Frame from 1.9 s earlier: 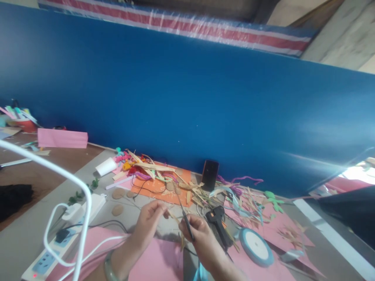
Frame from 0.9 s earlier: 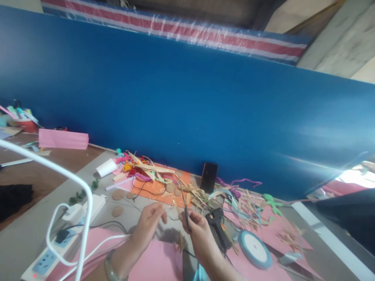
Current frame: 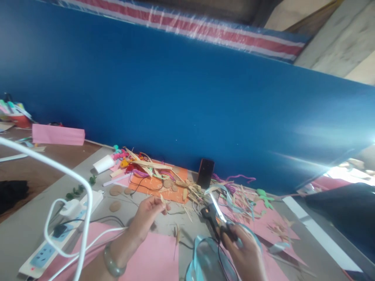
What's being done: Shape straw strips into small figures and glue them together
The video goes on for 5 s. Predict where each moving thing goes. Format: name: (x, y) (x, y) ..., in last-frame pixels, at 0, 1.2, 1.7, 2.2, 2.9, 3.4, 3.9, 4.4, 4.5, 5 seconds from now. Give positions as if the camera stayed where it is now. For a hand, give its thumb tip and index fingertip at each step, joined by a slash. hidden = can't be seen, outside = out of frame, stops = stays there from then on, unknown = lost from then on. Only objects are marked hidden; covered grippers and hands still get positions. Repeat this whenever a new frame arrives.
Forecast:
black-handled scissors: (223, 222) hidden (271, 262) stops
short straw piece: (162, 201) (161, 194) (173, 210) (172, 212) (170, 205) (168, 204) (168, 204) (167, 200) (165, 197) (165, 201)
long straw strip: hidden hidden hidden hidden hidden hidden hidden (180, 178) (179, 177) (186, 158)
left hand: (165, 204)/(165, 209) (162, 197)/(160, 207) (174, 214)/(171, 217) (174, 213)/(172, 217) (170, 209)/(168, 213) (168, 206)/(167, 208) (168, 206)/(166, 208) (168, 203)/(165, 207) stops

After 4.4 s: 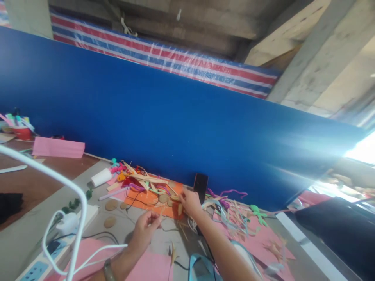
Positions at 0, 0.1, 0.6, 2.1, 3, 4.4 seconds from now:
short straw piece: (162, 214) (160, 211) (160, 215) (161, 211) (167, 223) hidden
long straw strip: (175, 192) (174, 191) (180, 172) (169, 201) (161, 221) (166, 217)
left hand: (163, 216)/(160, 221) (161, 215)/(158, 220) (162, 214)/(158, 219) (161, 214)/(159, 220) (169, 224)/(167, 228) (168, 225)/(168, 227)
right hand: (179, 194)/(181, 196) (176, 191)/(178, 188) (179, 180)/(180, 180) (175, 207)/(169, 206) (166, 219)/(175, 235) (170, 219)/(181, 238)

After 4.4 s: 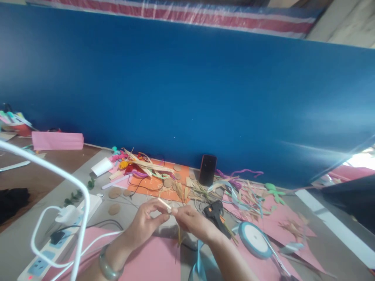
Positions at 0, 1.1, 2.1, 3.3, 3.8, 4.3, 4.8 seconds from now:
short straw piece: hidden hidden (169, 213) (169, 209) (168, 203) (166, 198) (172, 207)
long straw strip: (168, 206) (163, 212) (178, 195) (184, 192) (164, 208) (183, 187) hidden
left hand: (170, 215)/(171, 216) (171, 215)/(168, 220) (167, 215)/(165, 217) (166, 211)/(164, 214) (170, 213)/(168, 217) (163, 205)/(162, 207) (168, 212)/(167, 215)
right hand: (172, 208)/(186, 227) (168, 213)/(180, 231) (181, 201)/(189, 218) (187, 195)/(193, 213) (168, 209)/(180, 232) (187, 191)/(191, 199) (173, 214)/(171, 214)

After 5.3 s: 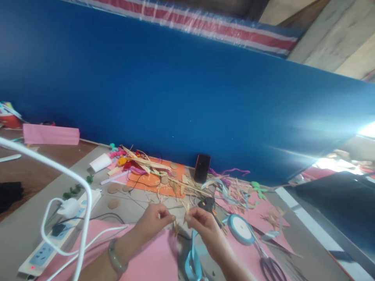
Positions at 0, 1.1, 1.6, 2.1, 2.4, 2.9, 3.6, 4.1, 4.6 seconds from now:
short straw piece: (187, 211) (194, 245) (196, 246) (184, 220) (183, 217) (185, 214) (182, 222) (193, 214) (188, 211)
small straw figure: (176, 229) (174, 226) (180, 224) (178, 204) (177, 203) (180, 200) (174, 211) (177, 212) (175, 215)
left hand: (174, 218)/(170, 224) (171, 236)/(170, 243) (173, 224)/(171, 232) (174, 214)/(171, 223) (173, 212)/(170, 222) (172, 210)/(174, 212) (179, 222)/(175, 227) (179, 218)/(178, 223) (180, 223)/(176, 228)
right hand: (185, 215)/(188, 222) (194, 249)/(197, 260) (195, 252)/(197, 261) (178, 224)/(182, 234) (176, 220)/(180, 229) (179, 219)/(185, 227) (179, 229)/(182, 234) (189, 220)/(191, 227) (184, 218)/(184, 226)

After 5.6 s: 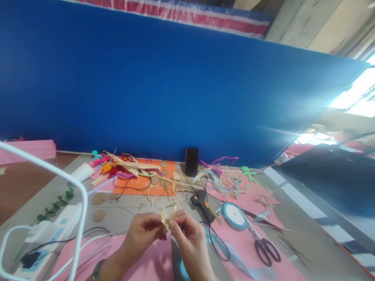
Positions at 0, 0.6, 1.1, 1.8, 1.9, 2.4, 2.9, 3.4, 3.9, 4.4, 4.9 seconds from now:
left hand: (168, 227)/(165, 233) (168, 225)/(166, 235) (166, 224)/(164, 239) (166, 228)/(169, 234) (168, 228)/(169, 234) (169, 228)/(168, 232) (169, 230)/(168, 235) (166, 236)/(165, 241) (163, 234)/(163, 240) (162, 226)/(162, 239) (164, 226)/(166, 239)
right hand: (170, 220)/(171, 231) (170, 220)/(171, 232) (170, 222)/(170, 233) (168, 223)/(170, 232) (168, 223)/(170, 232) (169, 225)/(171, 232) (168, 229)/(171, 234) (170, 233)/(168, 234) (166, 233)/(167, 237) (168, 227)/(169, 233) (168, 225)/(168, 232)

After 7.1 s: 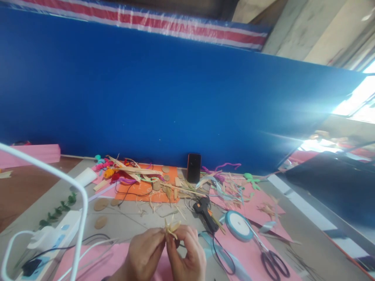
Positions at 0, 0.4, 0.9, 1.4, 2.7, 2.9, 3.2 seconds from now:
small straw figure: (171, 229) (172, 229) (170, 230) (167, 235) (163, 211) (162, 208) (160, 207)
black hot glue gun: (204, 212) (204, 212) (204, 212) (204, 212) (204, 209) (205, 209) (231, 204)
left hand: (162, 242)/(173, 237) (169, 234)/(169, 243) (169, 239)/(166, 246) (167, 245)/(164, 254) (163, 218)/(163, 229) (161, 216)/(162, 226) (162, 214)/(161, 224)
right hand: (171, 233)/(171, 244) (172, 235)/(172, 241) (171, 238)/(170, 242) (172, 248)/(169, 247) (208, 219)/(209, 214) (211, 218)/(210, 209) (225, 211)/(228, 205)

